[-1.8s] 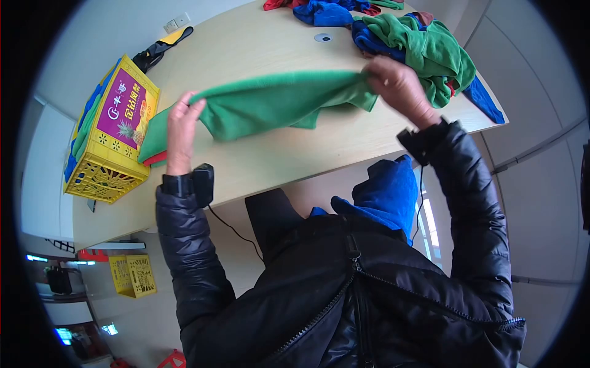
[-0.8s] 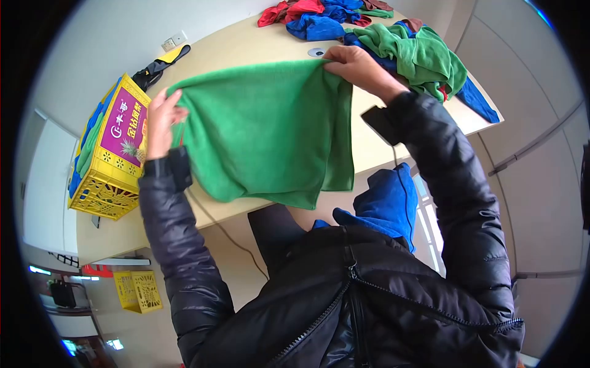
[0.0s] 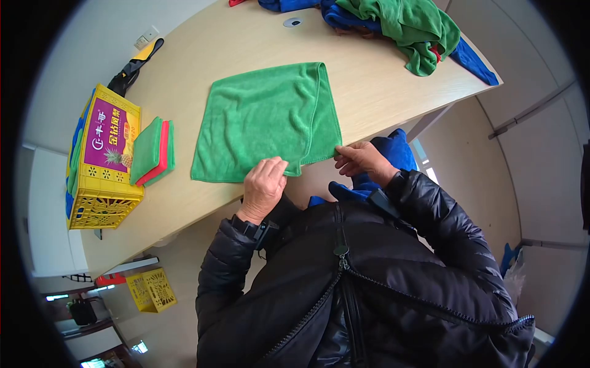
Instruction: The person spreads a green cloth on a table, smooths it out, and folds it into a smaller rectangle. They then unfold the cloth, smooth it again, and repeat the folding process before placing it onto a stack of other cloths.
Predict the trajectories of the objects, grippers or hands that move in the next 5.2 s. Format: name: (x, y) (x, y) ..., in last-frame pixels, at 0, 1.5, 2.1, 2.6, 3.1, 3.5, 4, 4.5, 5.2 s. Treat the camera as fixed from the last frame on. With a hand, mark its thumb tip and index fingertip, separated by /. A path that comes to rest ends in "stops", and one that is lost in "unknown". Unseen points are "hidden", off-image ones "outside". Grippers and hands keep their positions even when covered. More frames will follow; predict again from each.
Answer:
green cloth: (265, 120) (283, 110) (276, 115) (276, 114) (277, 116) (279, 119) (274, 112) (251, 92) (237, 53)
left hand: (282, 173)/(284, 161) (326, 134)/(325, 129) (320, 141)/(323, 134) (226, 170)/(225, 164) (217, 171)/(216, 168) (228, 184)/(226, 178) (232, 181)/(228, 175) (159, 144)/(155, 141) (128, 71)/(127, 70)
right hand: (337, 147)/(337, 160) (333, 139)/(326, 126) (328, 143)/(320, 132) (344, 133)/(338, 128) (352, 132)/(347, 126) (354, 131)/(349, 126) (344, 96)/(338, 93) (351, 21)/(345, 19) outside

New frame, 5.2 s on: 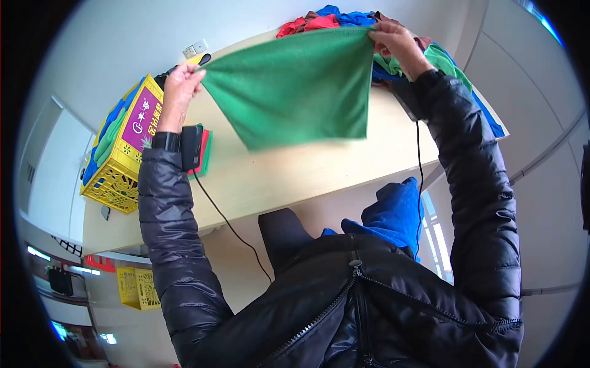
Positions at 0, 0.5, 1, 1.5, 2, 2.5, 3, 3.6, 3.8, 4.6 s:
green cloth: (297, 87) (307, 133) (312, 145) (314, 143) (320, 137) (334, 139) (340, 141) stops
left hand: (204, 72)/(203, 71) (255, 180)/(256, 174) (257, 196)/(261, 190) (291, 192)/(289, 186) (300, 176)/(299, 174) (361, 131)/(366, 129) (361, 131)/(367, 129) (362, 133)/(367, 130) (360, 133)/(366, 131) (357, 115)/(361, 115)
right hand: (368, 34)/(367, 35) (376, 144)/(372, 140) (382, 161)/(376, 156) (377, 162)/(374, 156) (339, 188)/(335, 170) (349, 187)/(347, 167) stops

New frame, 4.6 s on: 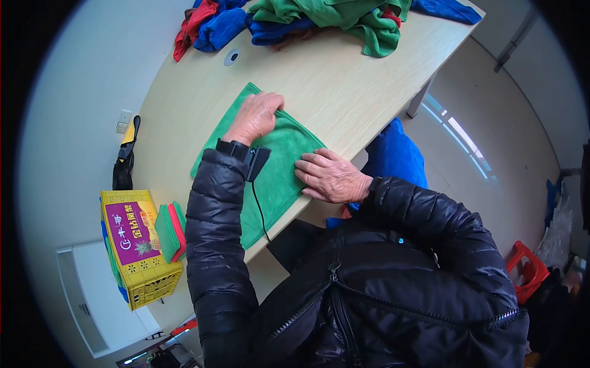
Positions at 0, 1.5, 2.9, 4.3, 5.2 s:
green cloth: (267, 164) (252, 167) (231, 197) (246, 181) (247, 181)
left hand: (273, 110)/(278, 107) (232, 100)/(223, 100) (249, 253)/(241, 248) (219, 231)/(208, 221) (203, 190)/(198, 178)
right hand: (305, 193)/(299, 172) (305, 189)/(293, 172) (276, 229)/(267, 222) (246, 144)/(237, 121) (251, 217)/(235, 201)

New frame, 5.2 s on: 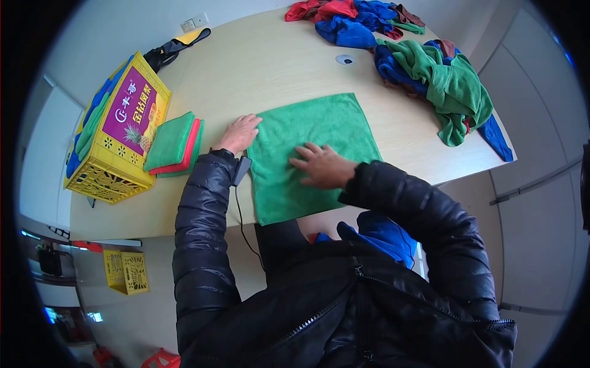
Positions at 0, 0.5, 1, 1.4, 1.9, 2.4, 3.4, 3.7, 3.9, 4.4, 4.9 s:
left hand: (257, 132)/(258, 119) (274, 163)/(275, 145) (285, 216)/(285, 200) (272, 193)/(269, 173) (283, 139)/(282, 119) (289, 208)/(286, 184) (277, 165)/(272, 142) (277, 146)/(270, 126) (274, 140)/(267, 120) (294, 114)/(290, 98) (264, 132)/(252, 115)
right hand: (304, 184)/(295, 161) (319, 187)/(312, 167) (338, 204)/(329, 188) (360, 215)/(351, 189) (329, 209)/(323, 181) (336, 193)/(338, 167) (333, 157)/(335, 131) (328, 129)/(335, 106) (329, 124)/(333, 103) (299, 116)/(301, 96) (344, 126)/(350, 105)

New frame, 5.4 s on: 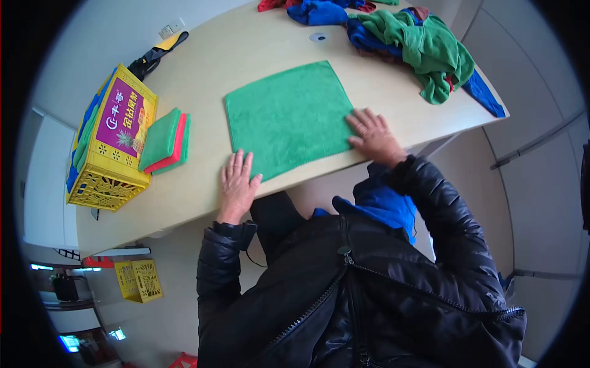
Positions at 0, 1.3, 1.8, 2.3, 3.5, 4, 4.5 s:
green cloth: (289, 120) (290, 137) (287, 120) (285, 121) (287, 121) (277, 101) (257, 54)
left hand: (260, 177)/(250, 154) (231, 175)/(228, 171) (232, 120)/(232, 120) (222, 124)/(219, 121) (232, 115)/(228, 115) (199, 108)/(197, 104) (120, 40)/(128, 37)
right hand: (349, 142)/(347, 117) (361, 135)/(360, 132) (330, 89)/(336, 93) (335, 95)/(337, 94) (340, 100)/(341, 103) (347, 59)/(346, 60) outside

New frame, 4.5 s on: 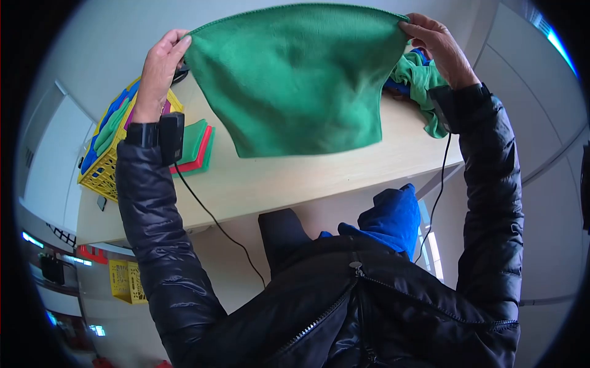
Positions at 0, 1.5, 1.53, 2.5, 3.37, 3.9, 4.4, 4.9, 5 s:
green cloth: (297, 81) (315, 141) (315, 142) (319, 145) (327, 150) (331, 149) (334, 147) stops
left hand: (186, 40)/(192, 41) (280, 198)/(280, 193) (280, 199)/(280, 193) (277, 203)/(278, 198) (319, 111)/(317, 110) (320, 106)/(317, 104) (345, 110)/(344, 106) (351, 113)/(348, 104) (352, 114)/(349, 104)
right hand: (404, 26)/(396, 25) (388, 151)/(385, 149) (389, 151)/(385, 149) (354, 178)/(350, 172) (338, 190)/(342, 181) (337, 187)/(343, 180) (351, 174)/(355, 169) (354, 175)/(359, 168) (352, 189)/(356, 182)

